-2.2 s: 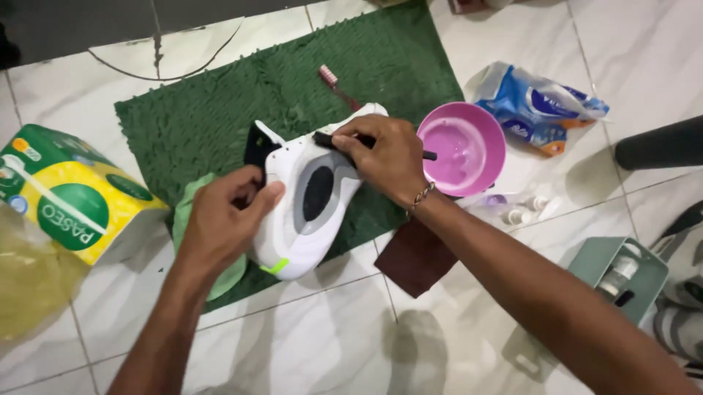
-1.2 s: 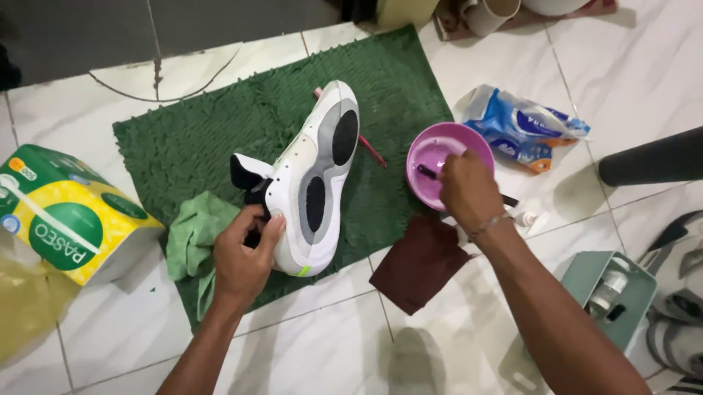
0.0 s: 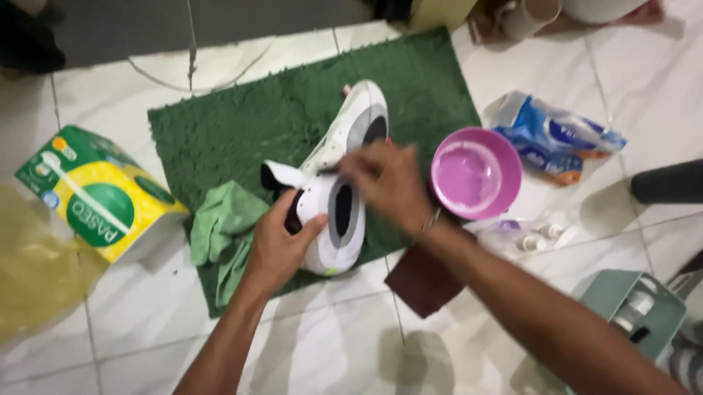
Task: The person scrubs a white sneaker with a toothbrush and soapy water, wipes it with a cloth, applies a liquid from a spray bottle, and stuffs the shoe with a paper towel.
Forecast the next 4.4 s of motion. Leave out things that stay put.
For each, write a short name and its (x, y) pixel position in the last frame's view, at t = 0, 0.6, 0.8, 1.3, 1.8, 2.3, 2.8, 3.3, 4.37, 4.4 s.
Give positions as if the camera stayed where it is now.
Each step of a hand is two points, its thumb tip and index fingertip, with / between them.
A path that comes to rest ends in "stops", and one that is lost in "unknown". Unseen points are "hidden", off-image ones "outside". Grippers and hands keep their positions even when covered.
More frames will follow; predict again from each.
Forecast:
white sneaker: (335, 178) (338, 174) (343, 175) (344, 173) (340, 174) (335, 172) (335, 176) (331, 195) (318, 205) (318, 201)
black toothbrush: (376, 172) (370, 167) (382, 154) (384, 155) (378, 156) (382, 166) (380, 181) (513, 180) (371, 145) (366, 153)
left hand: (324, 219)/(315, 198) (335, 217)/(324, 198) (336, 220)/(323, 202) (331, 219)/(318, 200) (326, 217)/(313, 197) (328, 223)/(310, 188) (328, 219)/(311, 183) (301, 223)/(300, 189) (311, 209)/(305, 196) (312, 207)/(306, 191)
right hand: (345, 171)/(343, 163) (344, 177)/(341, 173) (346, 167)/(344, 166) (347, 173)/(344, 171) (344, 172)/(341, 168) (354, 169)/(351, 168) (353, 172)/(351, 169) (485, 175)/(486, 176) (352, 167)/(342, 177) (349, 170)/(341, 178)

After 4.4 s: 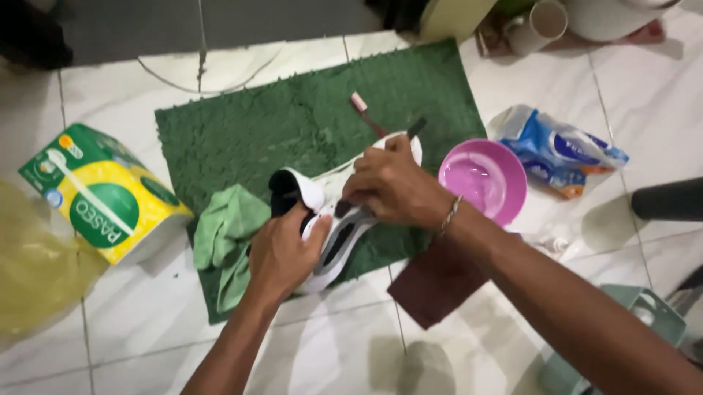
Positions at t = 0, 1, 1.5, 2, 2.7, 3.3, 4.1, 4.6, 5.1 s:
white sneaker: (334, 211) (341, 210) (346, 212) (347, 213) (343, 212) (348, 209) (346, 206) (347, 210) (339, 213)
black toothbrush: (382, 166) (397, 160) (392, 140) (392, 128) (397, 156) (450, 142) (444, 155) (462, 151) (530, 195)
left hand: (328, 217)/(322, 200) (330, 219)/(323, 205) (336, 226)/(328, 213) (338, 227)/(328, 213) (331, 222)/(323, 213) (332, 225)/(322, 214) (332, 221)/(320, 214) (331, 224)/(315, 207) (325, 217)/(303, 193)
right hand: (364, 181)/(357, 189) (381, 177)/(373, 186) (382, 178)/(378, 186) (385, 174)/(385, 180) (373, 183)/(370, 183) (409, 175)/(390, 173) (397, 173)/(389, 169) (426, 151)/(427, 151) (501, 187)/(503, 184)

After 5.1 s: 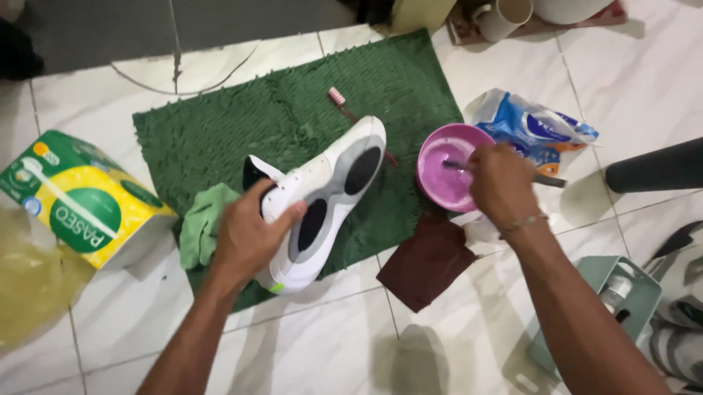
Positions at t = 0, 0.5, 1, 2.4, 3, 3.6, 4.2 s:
white sneaker: (317, 202) (296, 222) stops
black toothbrush: (503, 173) (423, 154) (357, 171) (356, 151) (344, 161) (342, 132) (373, 164)
left hand: (303, 206)/(280, 185) (288, 210)/(270, 190) (289, 210)/(272, 190) (288, 206)/(274, 186) (290, 207)/(276, 188) (291, 209)/(277, 188) (291, 213)/(275, 190)
right hand: (476, 168)/(478, 165) (400, 169)/(400, 159) (352, 203)/(345, 209) (336, 192)/(327, 193) (344, 208)/(343, 210) (338, 184)/(336, 182) (348, 192)/(350, 195)

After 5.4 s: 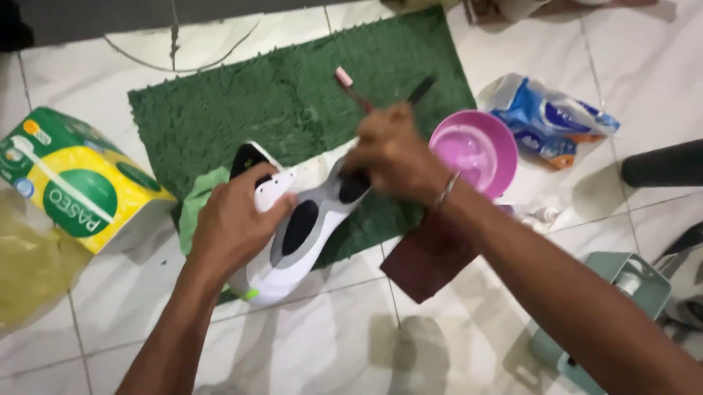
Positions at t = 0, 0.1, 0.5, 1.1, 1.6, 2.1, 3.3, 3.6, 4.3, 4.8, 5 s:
white sneaker: (302, 211) (299, 210) (300, 212) (299, 209) (305, 209) (305, 213) (301, 194) (301, 190) (301, 185) stops
black toothbrush: (388, 129) (382, 131) (375, 135) (345, 139) (415, 128) (431, 141) (428, 127) (392, 146) (421, 114) (434, 113) (415, 130)
left hand: (295, 199)/(276, 177) (294, 197)/(273, 173) (294, 199)/(282, 179) (295, 196)/(283, 171) (295, 202)/(280, 180) (296, 208)/(282, 188) (302, 199)/(280, 196) (303, 196)/(279, 194) (303, 198)/(283, 197) (304, 199)/(282, 198) (305, 198)/(284, 189)
right hand: (364, 169)/(349, 171) (361, 180)/(344, 180) (354, 183)/(339, 181) (339, 193)/(341, 190) (375, 141)/(371, 141) (387, 146)/(385, 145) (395, 141)/(380, 140) (375, 171)/(355, 174) (396, 137)/(379, 140) (399, 129)/(391, 131) (388, 151)/(368, 151)

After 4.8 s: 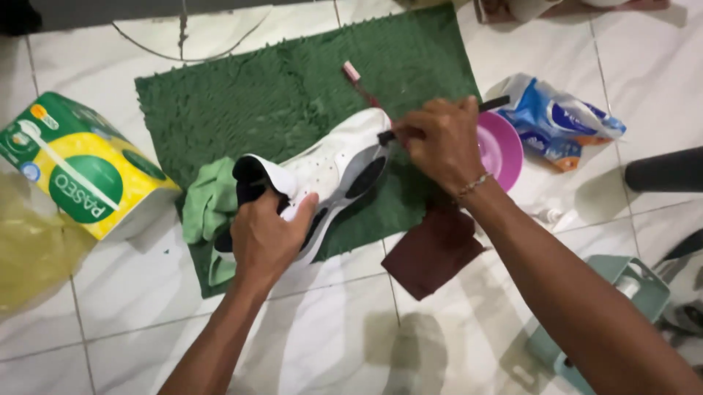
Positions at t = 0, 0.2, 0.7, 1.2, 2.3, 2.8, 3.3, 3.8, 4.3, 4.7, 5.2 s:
black toothbrush: (444, 118) (425, 135) (422, 160) (415, 160) (402, 177) (408, 177) (439, 148) (438, 144) (420, 163) (411, 171) (398, 175)
left hand: (313, 200)/(291, 198) (315, 199)/(293, 190) (322, 207)/(300, 201) (320, 207)/(298, 203) (325, 209)/(298, 202) (320, 202)/(292, 197) (304, 198)/(281, 196) (308, 197)/(288, 191) (307, 196)/(286, 190) (312, 197)/(287, 184) (311, 192)/(281, 188)
right hand: (409, 133)/(401, 134) (397, 154)/(378, 154) (384, 177)/(375, 174) (383, 177)/(371, 178) (360, 174)/(360, 171) (364, 165)/(363, 161) (403, 137)/(401, 135) (398, 135)/(391, 134) (379, 152)/(378, 151) (386, 187)/(366, 185) (360, 178)/(349, 174)

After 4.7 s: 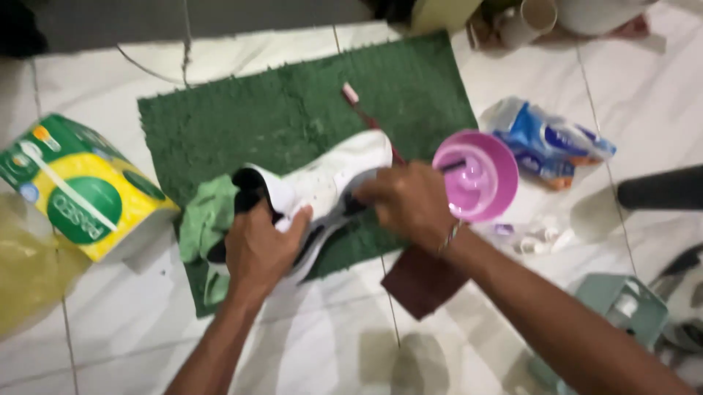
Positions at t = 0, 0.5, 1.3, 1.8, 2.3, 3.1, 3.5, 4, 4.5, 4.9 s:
white sneaker: (306, 204) (302, 197) (304, 201) (304, 201) (303, 147) (293, 153) stops
black toothbrush: (406, 183) (394, 186) (402, 177) (457, 145) (510, 169) (405, 159) (403, 142) (401, 144) (402, 140) (394, 153)
left hand: (309, 207)/(284, 194) (308, 203)/(279, 198) (314, 213)/(288, 211) (308, 208)/(288, 202) (298, 169)/(288, 147) (331, 177)/(338, 169) (328, 185)/(334, 177) (328, 183)/(334, 176) (330, 177)/(334, 171) (333, 178)/(336, 169)
right hand: (382, 198)/(363, 196) (357, 189)/(346, 185) (365, 180)/(351, 172) (413, 134)/(417, 134) (478, 168)/(480, 165) (381, 181)/(374, 175) (377, 189)/(365, 187) (377, 192)/(367, 193) (371, 188)/(362, 189) (379, 181)/(366, 182)

